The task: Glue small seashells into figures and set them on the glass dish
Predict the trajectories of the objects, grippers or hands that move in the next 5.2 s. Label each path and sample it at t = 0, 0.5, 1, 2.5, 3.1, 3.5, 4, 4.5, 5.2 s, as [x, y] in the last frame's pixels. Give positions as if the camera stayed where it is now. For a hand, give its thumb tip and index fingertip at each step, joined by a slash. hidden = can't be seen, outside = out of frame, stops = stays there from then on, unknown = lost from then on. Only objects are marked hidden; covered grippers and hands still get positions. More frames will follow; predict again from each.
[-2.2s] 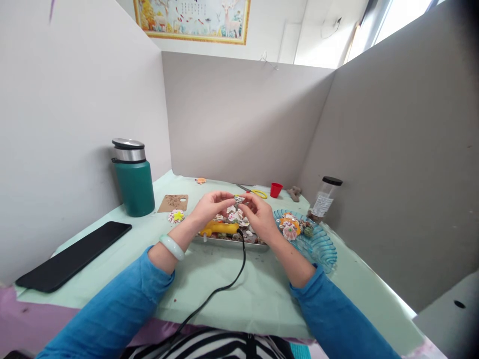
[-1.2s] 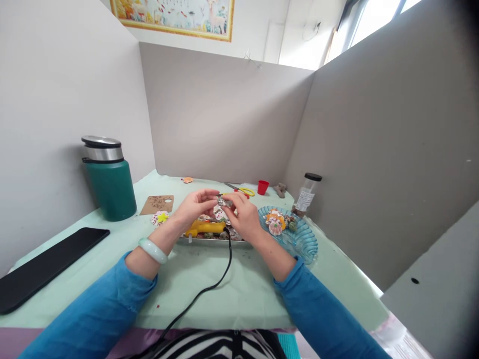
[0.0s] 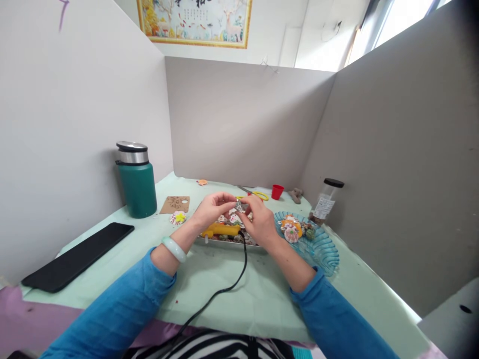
small greenish seashell figure: [240, 205] [239, 205] [239, 205] [319, 232] [318, 232] [320, 232] [313, 234] stops
left hand: [238, 205]/[236, 202] [237, 202]/[233, 204] [238, 206]/[235, 203] [235, 203]/[232, 205] [235, 204]/[232, 205] [235, 204]/[231, 205] [235, 205]/[231, 206] [230, 196]/[231, 203] [217, 203]/[224, 204]
right hand: [241, 212]/[240, 204] [240, 211]/[237, 204] [241, 210]/[239, 206] [321, 235]/[322, 233] [320, 235]/[320, 232] [325, 236]/[322, 232] [330, 231]/[327, 229] [246, 215]/[248, 217] [267, 217]/[265, 219]

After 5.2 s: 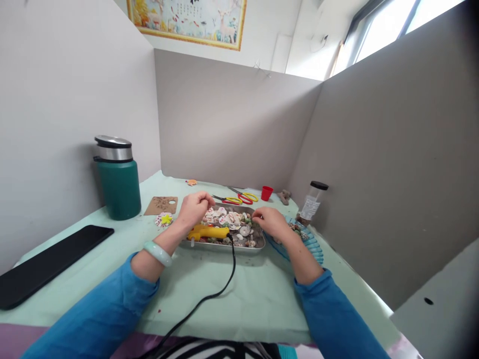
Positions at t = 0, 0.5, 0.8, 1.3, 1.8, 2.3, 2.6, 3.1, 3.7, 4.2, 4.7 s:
small white seashell: hidden hidden hidden hidden hidden [239, 221] [233, 216] [231, 211] [231, 210] [231, 210] [236, 205]
left hand: [205, 204]/[213, 206] [213, 202]/[220, 203] [223, 202]/[223, 206] [222, 203]/[220, 211] [223, 204]/[221, 212] [224, 207]/[223, 214] [229, 215]/[230, 213] [229, 212]/[229, 211] [229, 213]/[229, 212] [231, 215]/[229, 211] [231, 213]/[235, 199]
right hand: [256, 219]/[253, 220] [248, 229]/[245, 228] [245, 221]/[245, 220] [253, 237]/[248, 239] [252, 235]/[248, 237] [244, 222]/[240, 220] [235, 219]/[235, 217] [234, 215]/[234, 213] [235, 215]/[234, 215] [234, 214]/[235, 215] [240, 208]/[239, 209]

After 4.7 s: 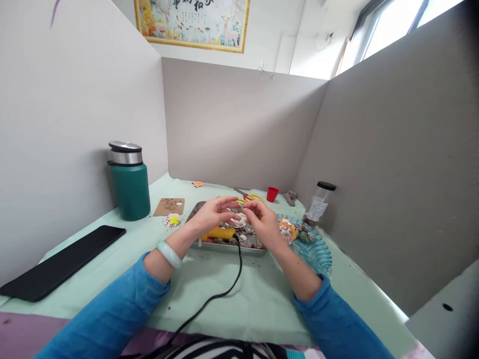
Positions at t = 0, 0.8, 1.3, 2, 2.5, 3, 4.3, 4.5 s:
yellow hot glue gun: [220, 233] [220, 233] [220, 233] [218, 224] [261, 200] [251, 210] [246, 210] [246, 212]
small white seashell: [242, 206] [239, 209] [239, 210] [217, 183] [214, 190] [220, 198] stops
left hand: [237, 214]/[240, 200] [236, 211]/[235, 211] [237, 213]/[237, 213] [214, 186]/[213, 188] [215, 188]/[213, 193] [222, 198]/[220, 199] stops
right hand: [246, 209]/[245, 210] [247, 209]/[242, 211] [244, 212]/[241, 214] [228, 229]/[228, 227] [249, 208]/[251, 203] [240, 219]/[237, 216] stops

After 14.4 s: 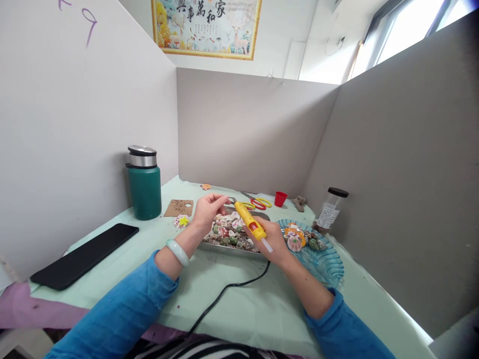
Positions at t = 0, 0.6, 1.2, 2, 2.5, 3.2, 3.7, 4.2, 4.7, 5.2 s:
yellow hot glue gun: [251, 219] [252, 219] [251, 219] [250, 221] [249, 222] [249, 221] [248, 224] [249, 222] [263, 210] [264, 213]
right hand: [248, 228]/[247, 227] [247, 226]/[248, 227] [246, 227]/[248, 228] [250, 230]/[247, 225] [250, 232]/[245, 225] [252, 231]/[246, 223] [253, 234]/[245, 225] [252, 232]/[246, 226] [253, 219]/[247, 223] [256, 217]/[251, 230]

